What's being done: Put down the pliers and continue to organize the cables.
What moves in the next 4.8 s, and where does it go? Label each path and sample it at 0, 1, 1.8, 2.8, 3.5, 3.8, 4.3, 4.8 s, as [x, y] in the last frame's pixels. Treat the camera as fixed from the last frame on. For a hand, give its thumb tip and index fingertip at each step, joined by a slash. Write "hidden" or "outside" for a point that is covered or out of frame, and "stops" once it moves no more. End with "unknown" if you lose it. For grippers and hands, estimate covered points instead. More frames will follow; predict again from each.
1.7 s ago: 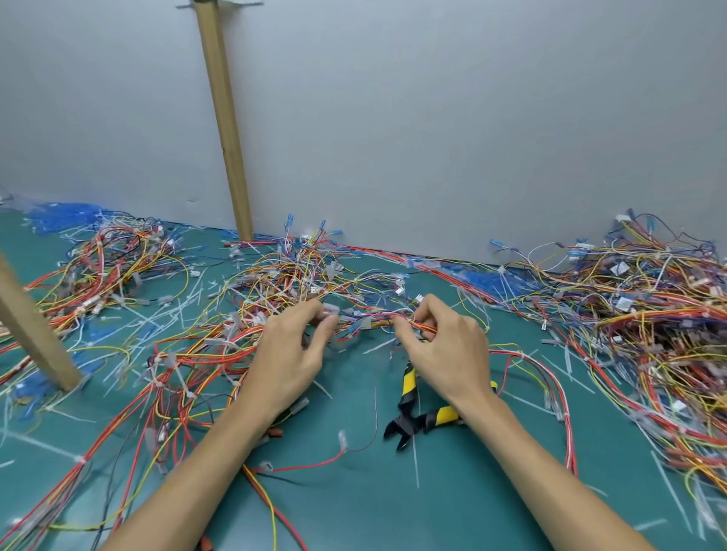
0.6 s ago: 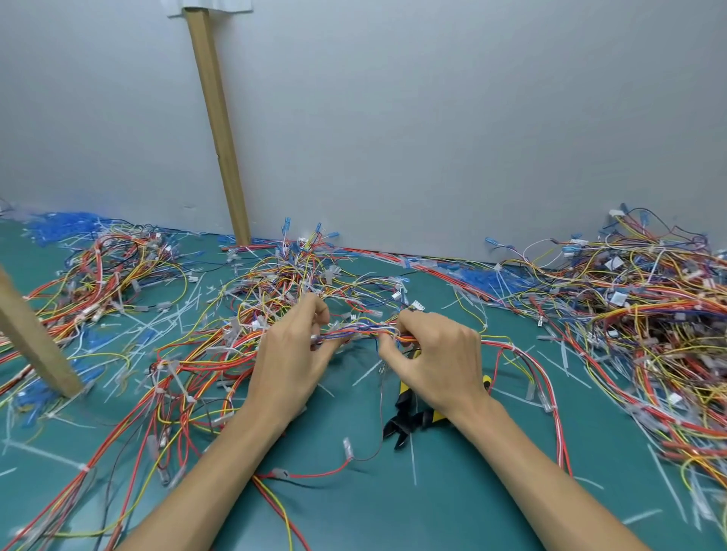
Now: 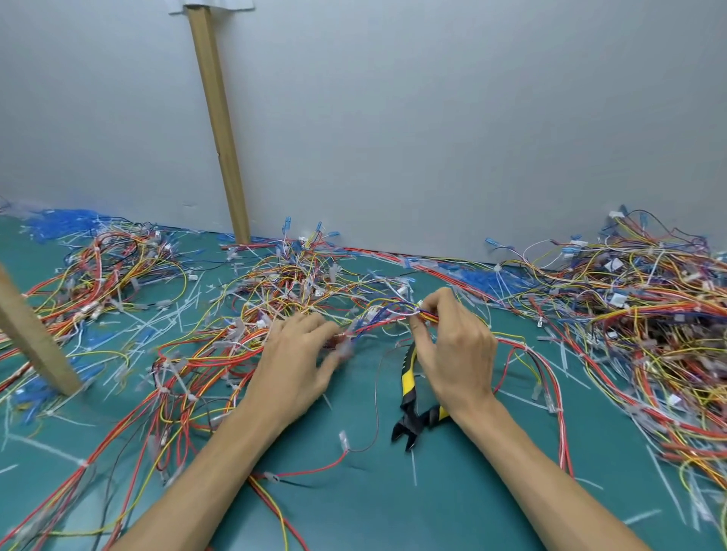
red and yellow wire harness: [505, 342] [506, 345] [518, 345] [514, 336] [491, 327] stops
tangled bunch of multicolored wire harnesses: [241, 343] [245, 344] [290, 330] [299, 342] [294, 340] [297, 339] [294, 337] [291, 339]
left hand: [342, 347]/[336, 344] [324, 325]/[335, 322] [342, 235]/[347, 235] [368, 283]/[368, 283] [326, 357]/[315, 343] [328, 363]/[329, 320] [325, 360]/[327, 352] [326, 355]/[327, 358]
right hand: [415, 311]/[429, 316] [425, 310]/[441, 328] [423, 301]/[438, 325] [394, 302]/[395, 296] [376, 297]/[376, 321] [384, 294]/[381, 322] [413, 293]/[395, 308] [389, 289]/[380, 301]

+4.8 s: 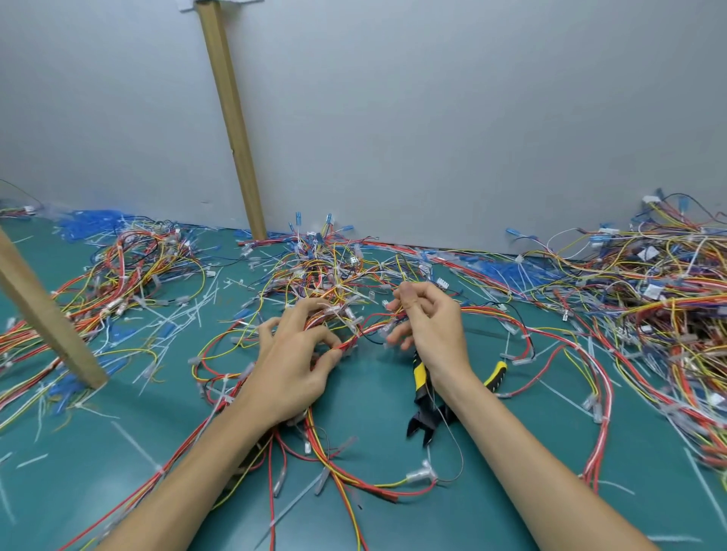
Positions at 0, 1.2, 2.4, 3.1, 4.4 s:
red and yellow wire harness: [509, 320] [512, 325] [522, 330] [512, 330] [511, 327]
left hand: [340, 350]/[342, 353] [335, 359]/[326, 366] [330, 345]/[330, 325] [313, 327]/[320, 325] [338, 367]/[340, 332]
right hand: [404, 283]/[395, 296] [383, 302]/[383, 309] [390, 286]/[399, 274] [339, 341]/[347, 334] [366, 311]/[370, 330]

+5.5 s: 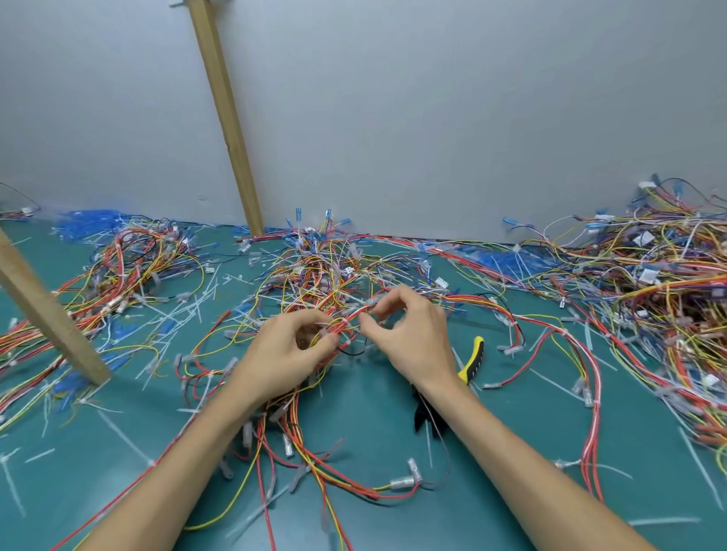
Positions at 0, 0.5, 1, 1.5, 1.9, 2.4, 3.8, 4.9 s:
red and yellow wire harness: [507, 315] [504, 315] [508, 316] [513, 314] [499, 311] [504, 308] [550, 312] [587, 319]
tangled bunch of multicolored wire harnesses: [301, 335] [301, 338] [293, 336] [296, 329] [288, 328] [290, 318] [261, 306] [282, 300]
left hand: [337, 336]/[338, 332] [330, 334]/[339, 326] [318, 338]/[330, 328] [326, 349]/[339, 337] [327, 354]/[341, 344] [313, 344]/[326, 334] [370, 259]/[371, 257] [326, 243]/[324, 212]
right hand: [363, 314]/[376, 316] [353, 323]/[360, 323] [410, 297]/[404, 302] [381, 281]/[386, 311] [375, 256]/[380, 278] [474, 221]/[463, 240] [563, 284]/[570, 296] [532, 266]/[520, 270]

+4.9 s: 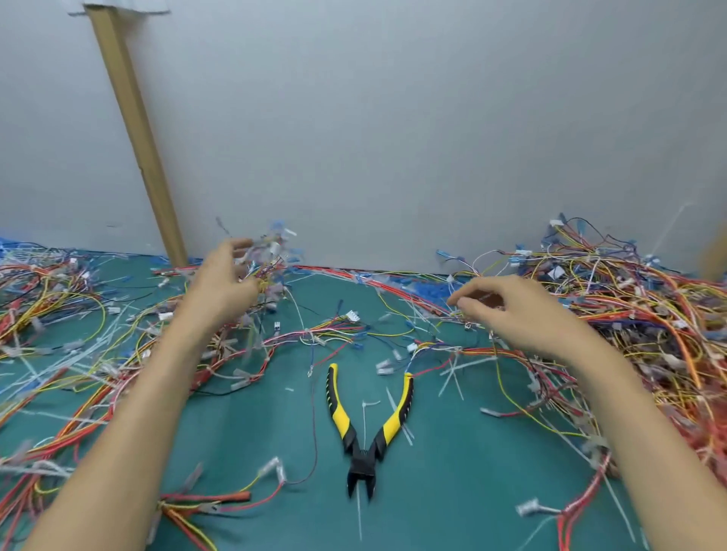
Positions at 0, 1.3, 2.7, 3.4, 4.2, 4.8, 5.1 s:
red and yellow wire harness: [511, 354] [575, 321] [563, 342] [515, 355] [530, 349] [518, 375] [512, 379]
tangled bunch of multicolored wire harnesses: [199, 347] [192, 332] [139, 334] [159, 339] [159, 337] [150, 343] [158, 353]
left hand: [252, 281]/[250, 246] [251, 270]/[252, 285] [339, 263]/[360, 252] [388, 300]/[403, 301] [379, 304]/[384, 308] [312, 299]/[304, 305] [335, 284]/[332, 266]
right hand: [459, 304]/[449, 308] [516, 256]/[528, 254] [494, 313]/[498, 297] [394, 310]/[401, 315] [391, 299]/[403, 298] [435, 359]/[428, 337] [428, 347]/[431, 346]

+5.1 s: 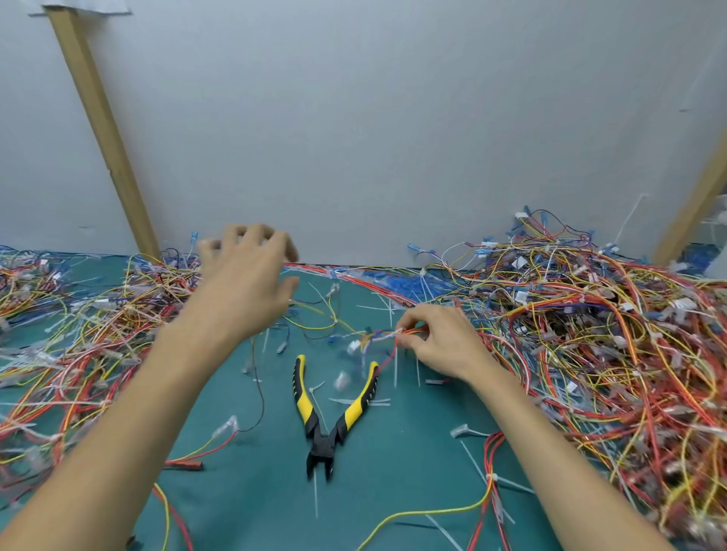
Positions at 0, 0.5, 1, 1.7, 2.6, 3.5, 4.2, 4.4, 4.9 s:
red and yellow wire harness: [471, 364] [472, 364] [463, 384] [472, 388] [421, 364] [403, 389] [423, 399] [428, 406] [441, 404]
left hand: [296, 276]/[294, 259] [368, 323]/[361, 322] [369, 356]/[363, 372] [370, 358]/[361, 375] [326, 332]/[332, 336] [381, 357]/[384, 355] [395, 372]/[395, 370] [399, 379]/[399, 392] [414, 379]/[405, 402]
right hand: [393, 336]/[396, 336] [375, 314]/[375, 327] [369, 347]/[371, 361] [372, 340]/[369, 358] [409, 355]/[391, 355] [387, 392]/[391, 378] [410, 359]/[408, 381] [412, 364]/[410, 382] [419, 354]/[420, 376]

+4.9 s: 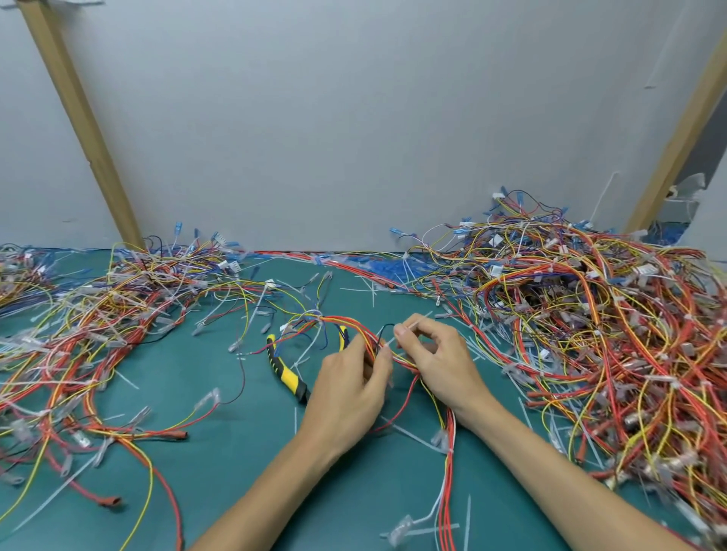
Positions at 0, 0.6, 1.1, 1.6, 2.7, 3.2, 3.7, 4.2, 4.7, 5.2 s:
red and yellow wire harness: [416, 370] [414, 362] [405, 365] [405, 364] [394, 336] [389, 340] [395, 344] [400, 350] [401, 359] [395, 360]
left hand: [389, 348]/[382, 369] [368, 352]/[375, 358] [363, 348]/[365, 355] [374, 350]/[362, 357] [323, 327]/[335, 298] [330, 330]/[339, 311] [383, 343]/[385, 363] [404, 372]/[413, 353] [396, 342]/[397, 341] [393, 341]/[392, 342]
right hand: [396, 326]/[397, 347] [421, 317]/[429, 312] [375, 352]/[382, 354] [377, 354]/[392, 362] [411, 315]/[389, 346] [387, 338]/[392, 341] [395, 333]/[402, 339] [389, 329]/[383, 338] [394, 327]/[394, 333] [387, 332]/[389, 349]

